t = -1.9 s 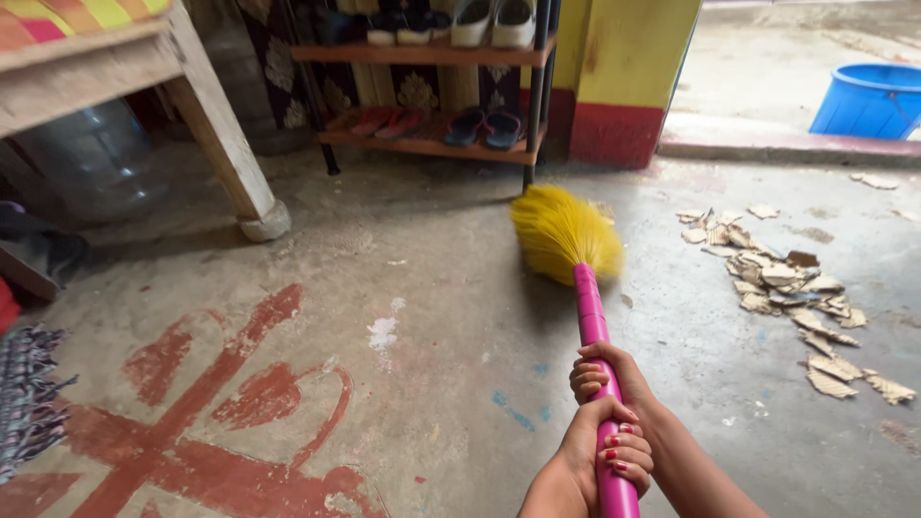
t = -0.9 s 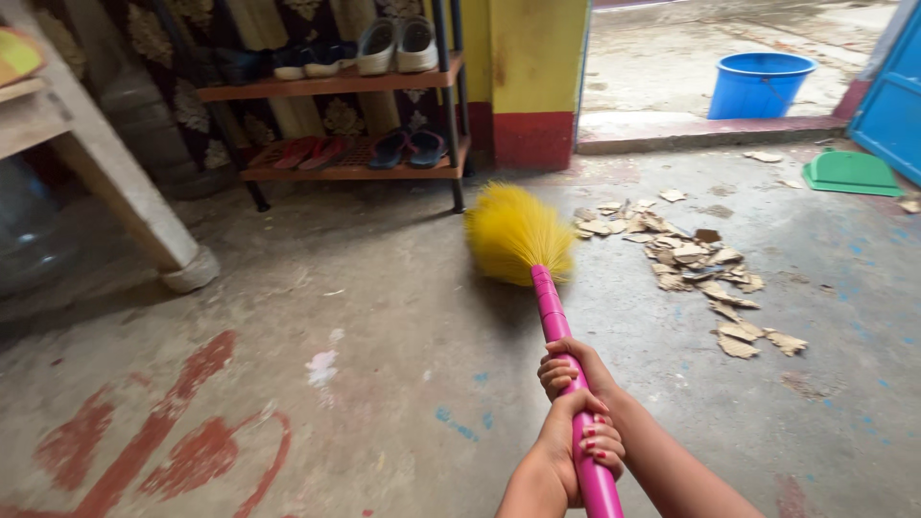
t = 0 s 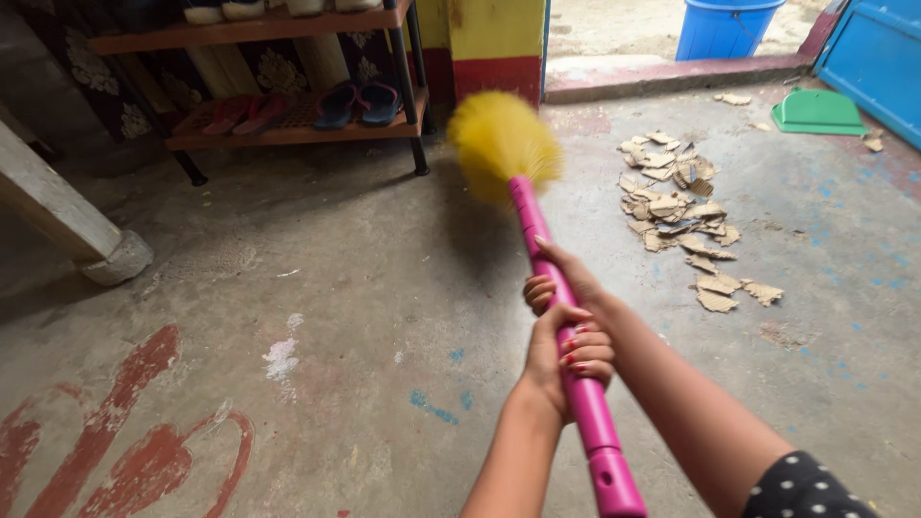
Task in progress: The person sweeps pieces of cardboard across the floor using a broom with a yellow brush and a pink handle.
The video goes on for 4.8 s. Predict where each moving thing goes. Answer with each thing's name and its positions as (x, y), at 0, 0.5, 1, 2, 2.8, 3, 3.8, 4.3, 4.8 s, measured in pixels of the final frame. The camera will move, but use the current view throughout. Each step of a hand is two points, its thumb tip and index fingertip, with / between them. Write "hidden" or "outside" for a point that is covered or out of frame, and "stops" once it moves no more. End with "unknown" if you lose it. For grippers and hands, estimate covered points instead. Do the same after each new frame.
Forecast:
broom with yellow brush and pink handle: (532, 223) (565, 258) (649, 221) (563, 211) (572, 153) (509, 155) (543, 185) (626, 199) (542, 205)
pile of torn cardboard pieces: (676, 213) (676, 213) (711, 230) (674, 197) stops
left hand: (587, 310)/(564, 335) (619, 350)/(600, 372) (682, 298)/(650, 311) (602, 286)/(582, 307) (608, 252)/(587, 269) (545, 234)/(531, 251) (582, 250)/(572, 268) (668, 304)/(645, 319) (595, 287)/(577, 308)
right hand: (537, 245)/(543, 273) (579, 281)/(571, 316) (650, 220)/(645, 257) (576, 240)/(567, 266) (590, 189)/(573, 217) (528, 183)/(517, 212) (564, 218)/(552, 242) (646, 243)/(631, 270) (561, 230)/(551, 259)

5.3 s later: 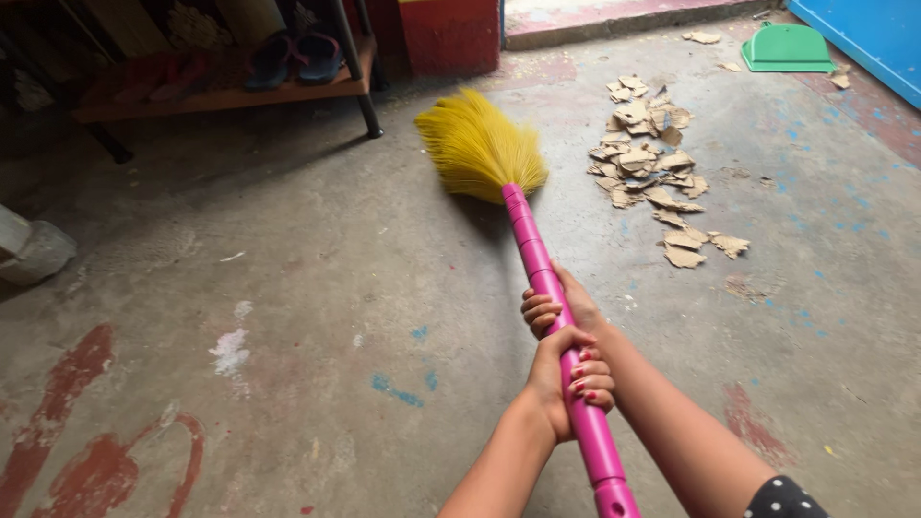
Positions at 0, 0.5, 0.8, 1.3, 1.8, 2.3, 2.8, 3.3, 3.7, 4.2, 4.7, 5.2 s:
broom with yellow brush and pink handle: (525, 230) (605, 196) (518, 195) (519, 246) (664, 192) (547, 215) (583, 250) (700, 181) (614, 147) (540, 252) (663, 240) (673, 175)
pile of torn cardboard pieces: (651, 165) (662, 180) (640, 168) (640, 168) (710, 166) (689, 172) (689, 172) (733, 183) (733, 181) (733, 181) (733, 174) (745, 176)
left hand: (592, 336)/(572, 357) (668, 308)/(638, 327) (581, 308)/(556, 332) (589, 374)/(568, 399) (727, 296)/(703, 322) (607, 336)/(590, 362) (660, 364)/(643, 391) (790, 281)/(756, 308) (690, 257)/(657, 281) (610, 356)/(596, 381) (733, 355)/(715, 375) (740, 311)/(713, 330)
right hand: (550, 262)/(535, 292) (628, 219)/(613, 254) (540, 225)/(529, 260) (548, 291)/(532, 325) (689, 222)/(669, 256) (566, 244)/(549, 284) (608, 281)/(593, 315) (723, 201)/(702, 232) (628, 162)/(610, 202) (561, 280)/(552, 315) (687, 274)/(664, 303) (693, 205)/(664, 244)

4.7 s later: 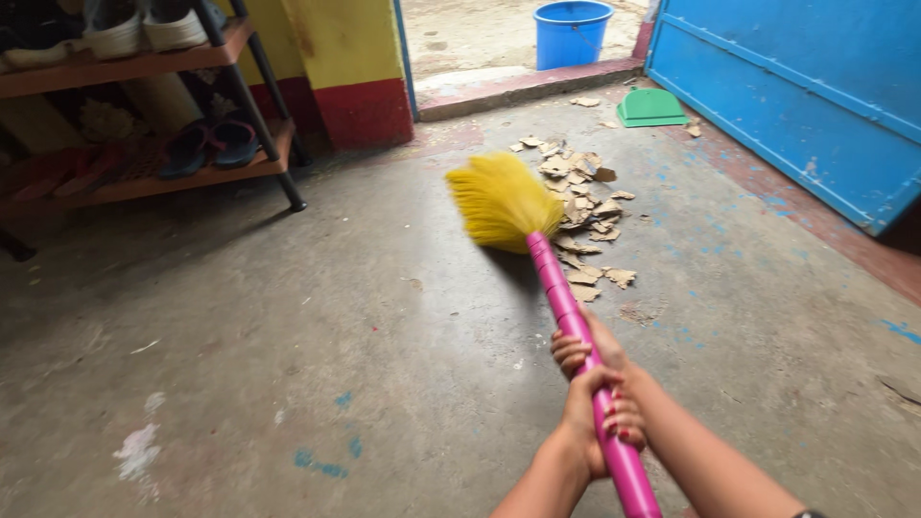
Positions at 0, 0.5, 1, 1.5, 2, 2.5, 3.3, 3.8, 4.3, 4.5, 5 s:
broom with yellow brush and pink handle: (551, 273) (540, 215) (453, 289) (571, 267) (553, 201) (419, 284) (577, 248) (508, 260) (512, 274) (524, 273) (621, 247)
pile of torn cardboard pieces: (584, 210) (594, 212) (594, 212) (594, 212) (594, 212) (594, 212) (600, 227) (600, 218) (600, 218) (600, 218) (639, 206)
left hand: (619, 373)/(607, 395) (604, 330)/(585, 350) (518, 388)/(504, 415) (639, 377)/(622, 397) (612, 330)/(600, 344) (476, 360)/(465, 383) (637, 341)/(615, 358) (572, 347)/(550, 371) (558, 356)/(540, 374) (578, 375)/(563, 393) (689, 354)/(667, 373)
right hand: (580, 303)/(563, 332) (568, 240)/(549, 277) (482, 319)/(476, 355) (600, 301)/(583, 331) (581, 232)/(562, 268) (445, 296)/(442, 329) (603, 264)/(587, 295) (529, 274)/(521, 307) (526, 284)/(520, 315) (543, 299)/(533, 334) (650, 280)/(632, 311)

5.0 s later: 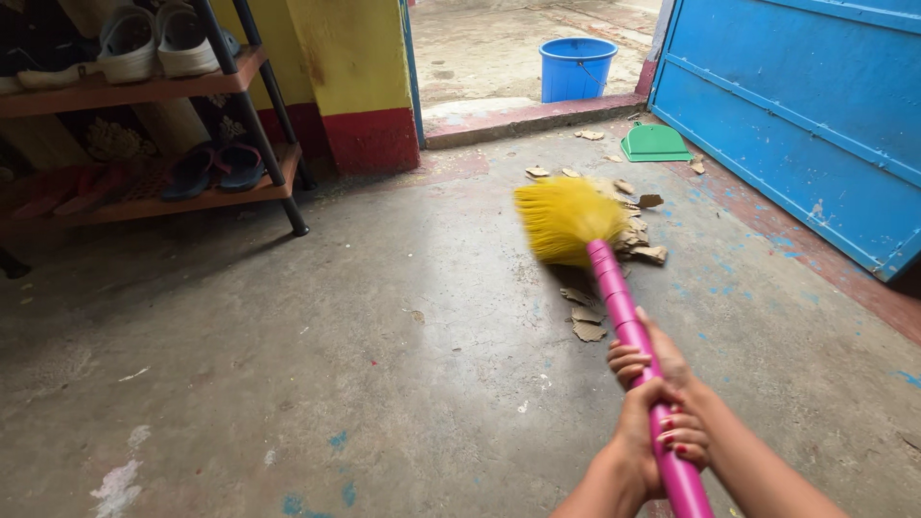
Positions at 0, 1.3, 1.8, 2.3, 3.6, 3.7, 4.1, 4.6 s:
broom with yellow brush and pink handle: (610, 278) (593, 296) (545, 236) (476, 310) (365, 251) (358, 266) (377, 259) (441, 226)
left hand: (679, 390)/(658, 410) (660, 421)/(639, 439) (606, 369)/(593, 382) (537, 436)/(523, 453) (418, 364)/(401, 384) (405, 355)/(389, 379) (403, 346)/(390, 364) (462, 314)/(445, 332)
right hand: (639, 311)/(622, 343) (625, 335)/(607, 366) (575, 269)/(558, 305) (507, 350)/(491, 383) (405, 279)/(391, 315) (395, 288)/(385, 321) (399, 291)/(386, 323) (457, 265)/(441, 293)

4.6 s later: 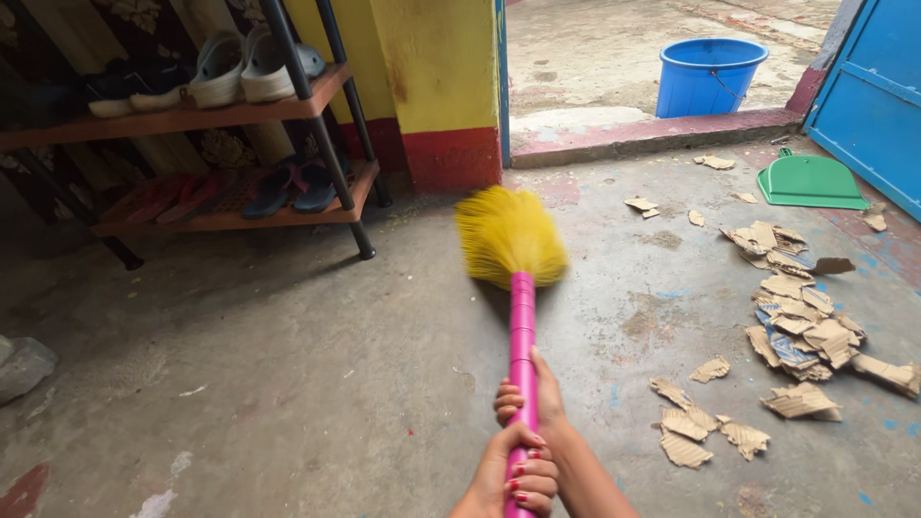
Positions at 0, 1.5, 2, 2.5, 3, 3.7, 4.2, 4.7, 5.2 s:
broom with yellow brush and pink handle: (522, 305) (529, 296) (547, 264) (491, 308) (617, 288) (459, 291) (516, 298) (633, 266) (437, 274)
left hand: (538, 438)/(514, 458) (561, 379)/(536, 393) (569, 355)/(546, 364) (542, 367)/(521, 384) (629, 374)/(603, 384) (498, 360)/(484, 376) (540, 359)/(521, 376) (636, 357)/(603, 370) (462, 357)/(447, 373)
right hand: (537, 348)/(515, 383) (547, 306)/(536, 336) (567, 264)/(552, 301) (518, 301)/(516, 331) (638, 291)/(619, 327) (485, 292)/(483, 322) (533, 297)/(529, 329) (650, 275)/(626, 310) (464, 283)/(450, 311)

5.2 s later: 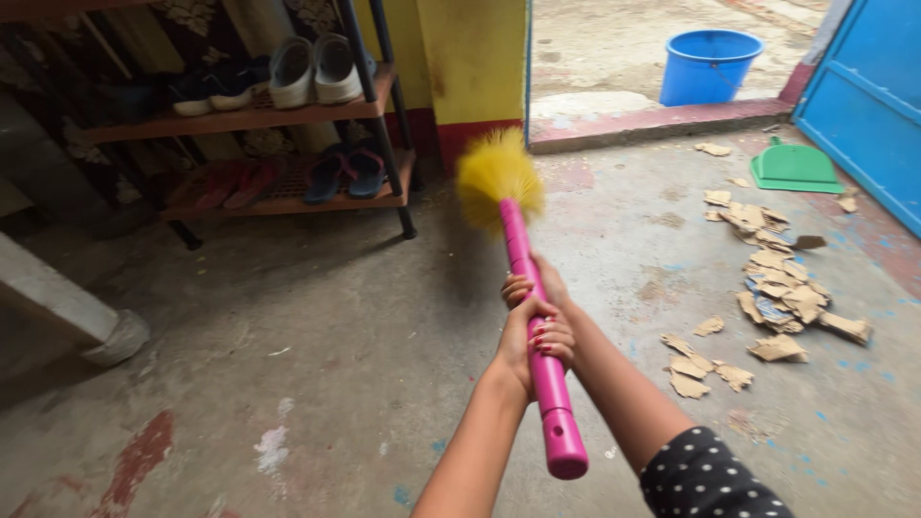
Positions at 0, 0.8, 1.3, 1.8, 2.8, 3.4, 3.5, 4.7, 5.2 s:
broom with yellow brush and pink handle: (517, 240) (690, 252) (617, 220) (545, 256) (603, 224) (591, 270) (635, 269) (701, 222) (717, 170)
left hand: (554, 305)/(541, 319) (709, 307)/(681, 321) (646, 291)/(627, 299) (577, 302)/(558, 317) (639, 293)/(623, 302) (633, 322)/(613, 340) (676, 330)/(658, 348) (739, 302)/(725, 315) (715, 224)/(696, 237)
right hand: (529, 249)/(519, 274) (691, 254)/(681, 282) (625, 224)/(613, 255) (552, 256)/(551, 282) (614, 232)/(605, 261) (596, 274)/(588, 299) (639, 280)/(629, 308) (719, 253)/(700, 277) (736, 184)/(721, 215)

